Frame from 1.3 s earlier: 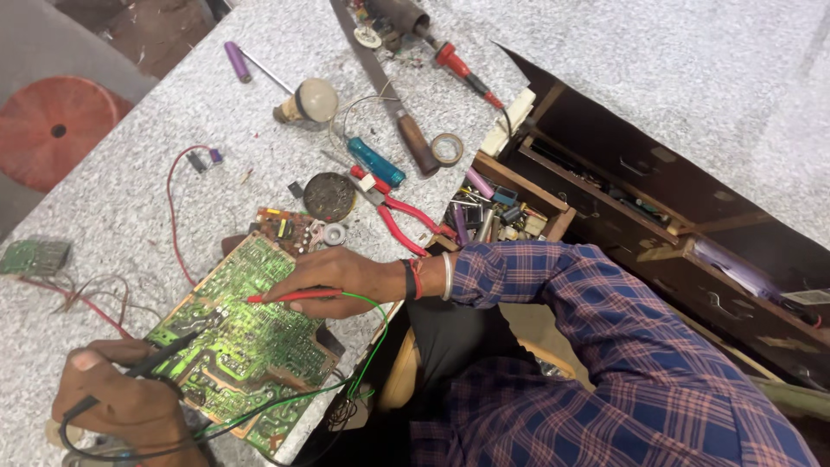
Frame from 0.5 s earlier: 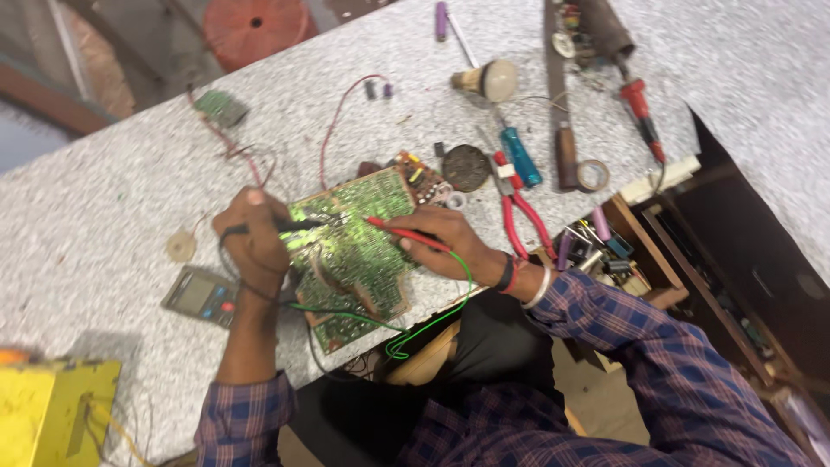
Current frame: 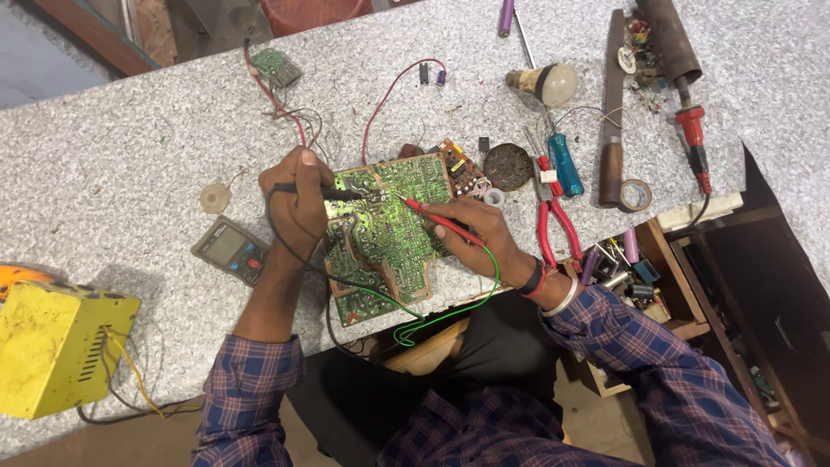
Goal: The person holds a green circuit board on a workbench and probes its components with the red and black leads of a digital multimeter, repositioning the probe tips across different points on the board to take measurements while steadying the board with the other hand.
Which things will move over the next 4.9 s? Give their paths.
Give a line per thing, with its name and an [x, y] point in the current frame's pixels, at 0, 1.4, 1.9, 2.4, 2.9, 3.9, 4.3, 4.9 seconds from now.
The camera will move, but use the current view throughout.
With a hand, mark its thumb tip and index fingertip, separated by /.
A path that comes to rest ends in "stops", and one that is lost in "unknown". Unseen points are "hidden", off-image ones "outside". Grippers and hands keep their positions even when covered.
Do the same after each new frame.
red multimeter probe: [445, 223] [498, 225] [512, 224] [523, 200] [531, 189] [548, 190] [553, 188] [559, 188]
black multimeter probe: [320, 192] [378, 196] [390, 194] [406, 169] [415, 155] [436, 155] [441, 153] [449, 153]
left hand: [307, 152]/[325, 181] [371, 159]/[382, 188] [382, 155]/[393, 185] [397, 126]/[409, 159] [409, 111]/[418, 146] [432, 113]/[438, 147] [436, 112]/[442, 145] [445, 111]/[450, 145]
right hand: [437, 229]/[427, 208] [490, 232]/[482, 211] [505, 231]/[496, 209] [515, 209]/[506, 185] [523, 196]/[514, 174] [540, 196]/[531, 174] [545, 195]/[536, 172] [551, 195]/[543, 171]

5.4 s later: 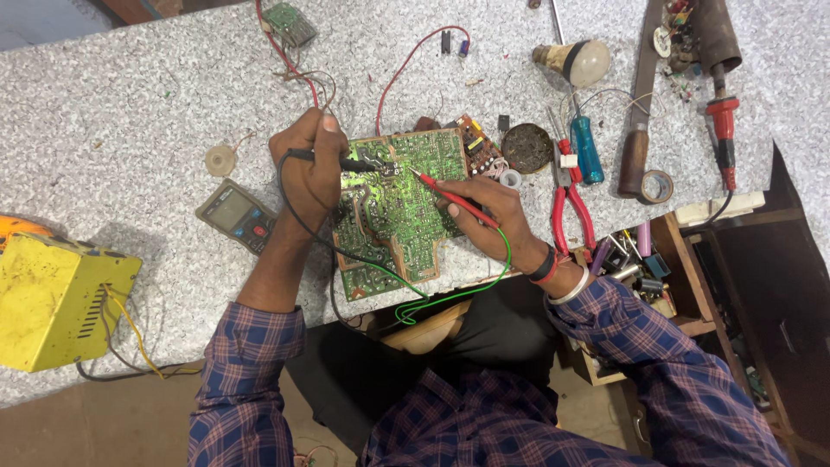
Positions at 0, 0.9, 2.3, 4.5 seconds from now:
red multimeter probe: [459, 201] [465, 200] [478, 208] [519, 228]
black multimeter probe: [332, 161] [339, 146] [357, 147] [378, 162]
left hand: [328, 116]/[337, 144] [364, 117]/[366, 129] [379, 118]/[382, 128] [387, 139]/[375, 152]
right hand: [451, 207]/[442, 183] [456, 206]/[447, 182] [474, 210]/[465, 194] [487, 220]/[484, 207]

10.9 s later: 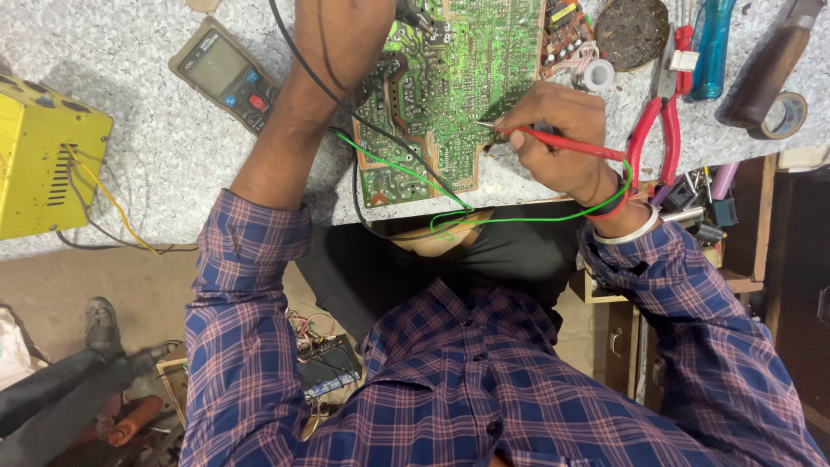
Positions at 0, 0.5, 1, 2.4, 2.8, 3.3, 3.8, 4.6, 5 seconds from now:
red multimeter probe: [565, 143] [603, 119] [599, 115] [582, 101] [574, 97] [566, 90] stops
black multimeter probe: hidden [398, 13] [378, 6] outside outside outside outside stops
right hand: [512, 131]/[510, 127] [569, 94]/[555, 91] [567, 91]/[550, 88] [549, 75]/[541, 72] [539, 69]/[530, 65] [531, 64]/[524, 60] [528, 61]/[521, 55] stops

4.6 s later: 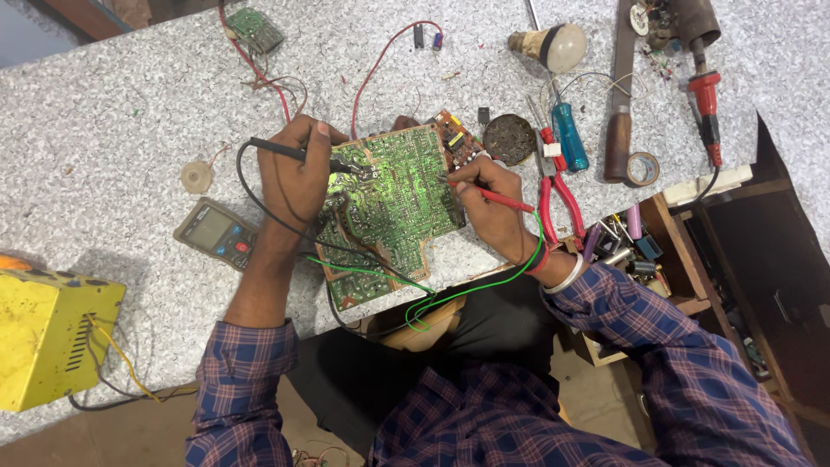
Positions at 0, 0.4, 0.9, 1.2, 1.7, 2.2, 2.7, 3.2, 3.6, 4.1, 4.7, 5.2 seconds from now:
red multimeter probe: [494, 196] [493, 195] [491, 187] [489, 185] [492, 187] [489, 185] [489, 183] stops
right hand: [460, 183]/[455, 181] [461, 183]/[454, 181] [460, 172]/[456, 162] [459, 171]/[454, 160] [461, 172]/[455, 163] [458, 173]/[452, 164] [459, 169]/[453, 161] stops

